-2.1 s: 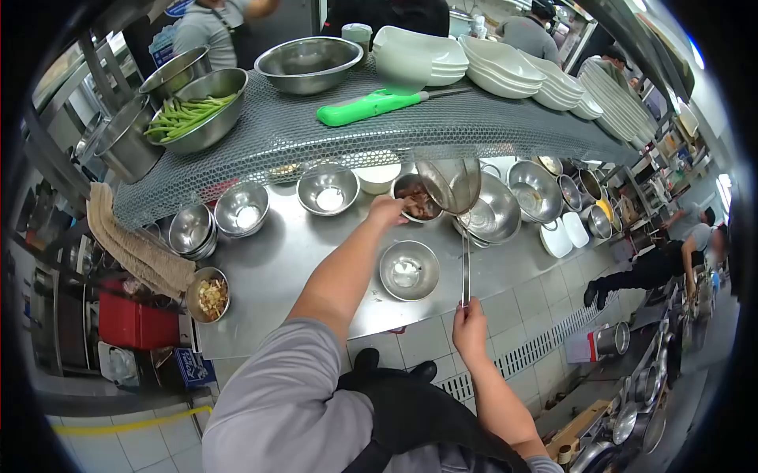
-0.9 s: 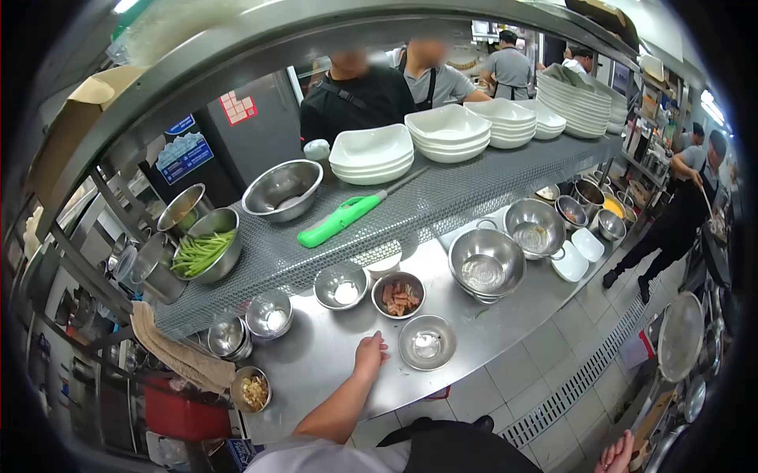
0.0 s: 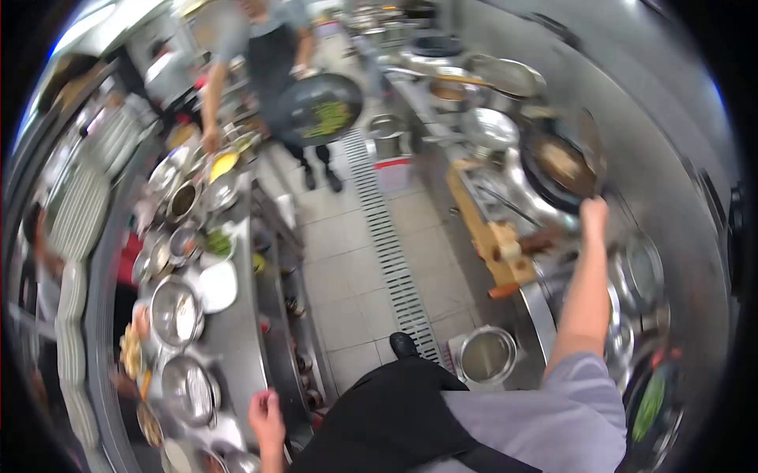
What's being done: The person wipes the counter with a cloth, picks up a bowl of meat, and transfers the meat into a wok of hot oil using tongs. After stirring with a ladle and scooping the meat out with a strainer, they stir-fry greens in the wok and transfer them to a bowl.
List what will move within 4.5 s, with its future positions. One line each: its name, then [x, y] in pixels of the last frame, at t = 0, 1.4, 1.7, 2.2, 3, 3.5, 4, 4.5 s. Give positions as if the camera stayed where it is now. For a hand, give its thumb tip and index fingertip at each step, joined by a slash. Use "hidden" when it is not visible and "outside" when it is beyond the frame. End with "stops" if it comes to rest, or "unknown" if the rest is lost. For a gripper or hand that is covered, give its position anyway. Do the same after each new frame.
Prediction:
small empty steel bowl: hidden [251, 463] [250, 457] [244, 447] stops
right hand: [590, 199]/[591, 201] outside outside outside unknown

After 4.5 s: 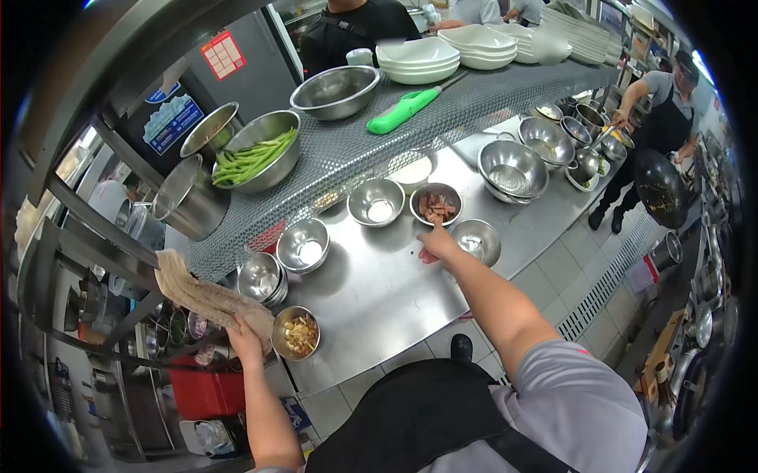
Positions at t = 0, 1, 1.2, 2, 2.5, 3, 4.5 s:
steel bowl of browned meat: [436, 205] [437, 203] [438, 203] [431, 236] stops
right hand: [419, 239]/[439, 215] [458, 273]/[462, 264] [443, 258]/[451, 228] [443, 271]/[445, 252] [451, 284]/[448, 261] [452, 286]/[448, 271] [463, 290]/[458, 279]

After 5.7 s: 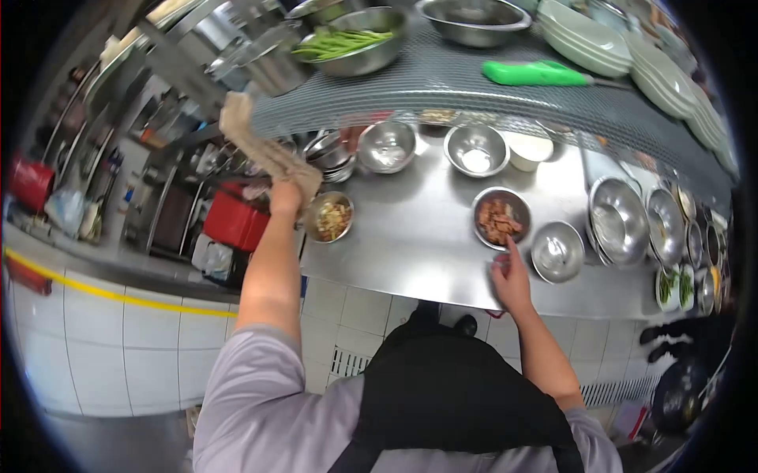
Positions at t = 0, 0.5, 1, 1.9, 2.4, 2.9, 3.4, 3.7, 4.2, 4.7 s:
steel bowl of chopped ginger and garlic: [329, 218] [343, 220] [392, 201] [396, 213] [389, 214] [379, 217] stops
left hand: [290, 181]/[283, 182] [328, 235]/[334, 239] [372, 217]/[371, 220] [377, 227]/[375, 231] [372, 229]/[370, 233] [367, 234]/[365, 233] [387, 250]/[395, 256] [420, 264]/[423, 267] [427, 265]/[429, 267] [432, 265]/[433, 268]
right hand: [495, 266]/[509, 236] [518, 299]/[522, 283] [515, 301]/[517, 289] [520, 299]/[520, 289] stops

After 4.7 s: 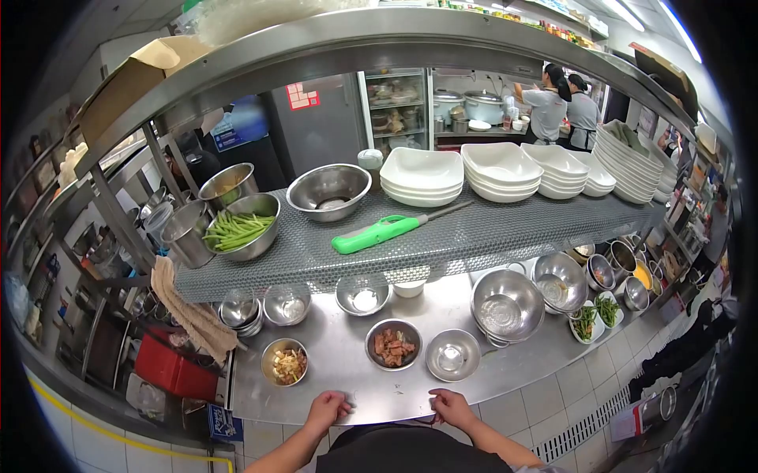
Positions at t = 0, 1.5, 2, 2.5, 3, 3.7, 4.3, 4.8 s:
beige cloth towel: [189, 312] [189, 312] [189, 312] [186, 304] [196, 292] [195, 300] [195, 297] [197, 303]
left hand: [342, 396]/[344, 397] [315, 390]/[315, 381] [317, 379]/[316, 366] [166, 310]/[155, 302] [182, 304]/[168, 293] [191, 301]/[194, 298] [192, 299]/[188, 293] [201, 314]/[202, 305]
right hand: [434, 401]/[429, 394] [434, 402]/[430, 395] [437, 398]/[433, 391] [442, 391]/[438, 387] [381, 389]/[384, 386] outside outside [361, 460]/[366, 462]

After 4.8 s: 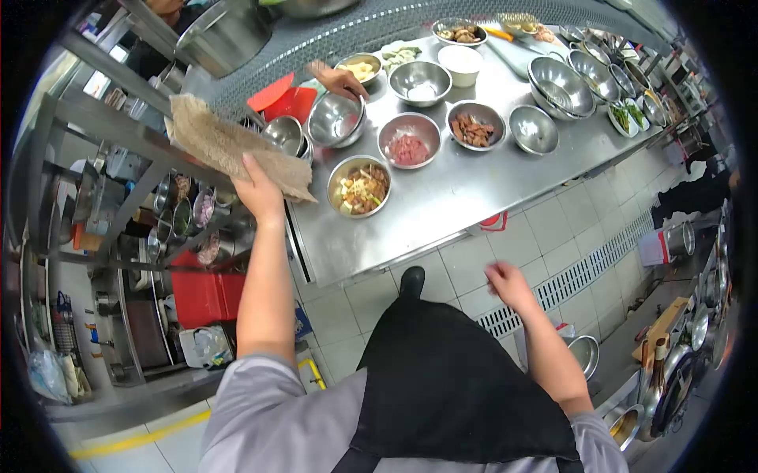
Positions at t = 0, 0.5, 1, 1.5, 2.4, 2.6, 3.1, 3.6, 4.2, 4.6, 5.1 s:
long-handled wire mesh strainer: hidden hidden hidden hidden [709, 367] [705, 366] [697, 370] [690, 377] stops
beige cloth towel: [235, 148] [277, 173] hidden hidden hidden hidden hidden hidden hidden hidden hidden
steel bowl of raw meat: [410, 141] [449, 166] [622, 246] [668, 227] [716, 253] [717, 262] [721, 261] [716, 246] [720, 248] [726, 254] [730, 250]
long metal tongs: hidden hidden [672, 336] [672, 336] [672, 336] [672, 336] [672, 336] [673, 336] [690, 294] [718, 316] hidden
left hand: [246, 155]/[240, 151] [414, 240]/[411, 250] [585, 231]/[583, 234] [648, 211]/[648, 213] [703, 237]/[702, 241] [704, 246]/[703, 251] [710, 248]/[708, 253] [707, 229]/[706, 233] [709, 235]/[707, 239] [714, 250]/[712, 253] [719, 255]/[717, 257]
right hand: [487, 269]/[487, 273] [460, 181]/[459, 189] [612, 263]/[606, 263] [686, 362]/[690, 378] [690, 384]/[690, 382] [688, 385]/[687, 386] [683, 358]/[682, 369] [681, 331]/[674, 329] [694, 286]/[691, 289] [719, 298]/[716, 293] unknown

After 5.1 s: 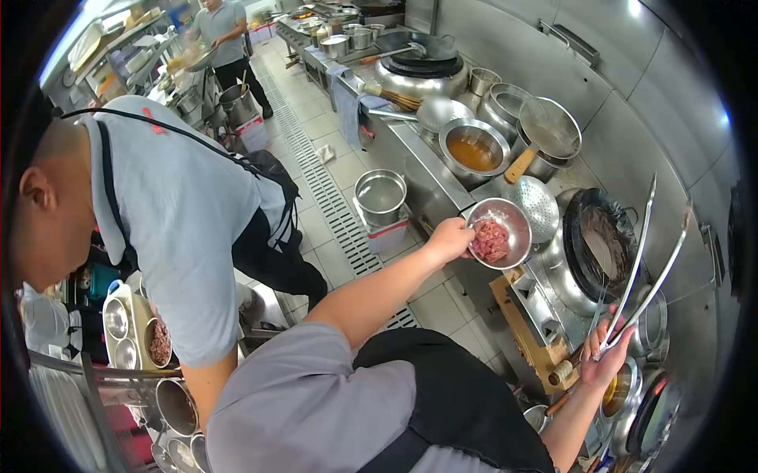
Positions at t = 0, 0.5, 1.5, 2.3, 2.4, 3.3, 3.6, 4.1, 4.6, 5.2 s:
steel bowl of raw meat: [496, 233] [478, 212] [569, 214] [583, 201] [591, 201] [598, 200] [599, 206] [584, 199] stops
long metal tongs: [646, 270] [576, 234] [652, 230] [657, 229] [643, 227] [653, 221] [647, 224] [634, 229] [642, 254] [639, 236]
left hand: [473, 232]/[474, 236] [453, 211]/[453, 216] [557, 206]/[550, 213] [572, 195]/[566, 199] [580, 194]/[572, 196] [589, 193]/[586, 201] [589, 197]/[580, 200] [574, 194]/[568, 197] stops
right hand: [632, 325]/[615, 305] [603, 298]/[605, 291] [682, 265]/[685, 254] [678, 252]/[680, 247] [665, 253]/[670, 246] [672, 243]/[676, 244] [668, 248]/[672, 249] [646, 254]/[646, 257] [651, 271]/[654, 276] [659, 265]/[666, 260]

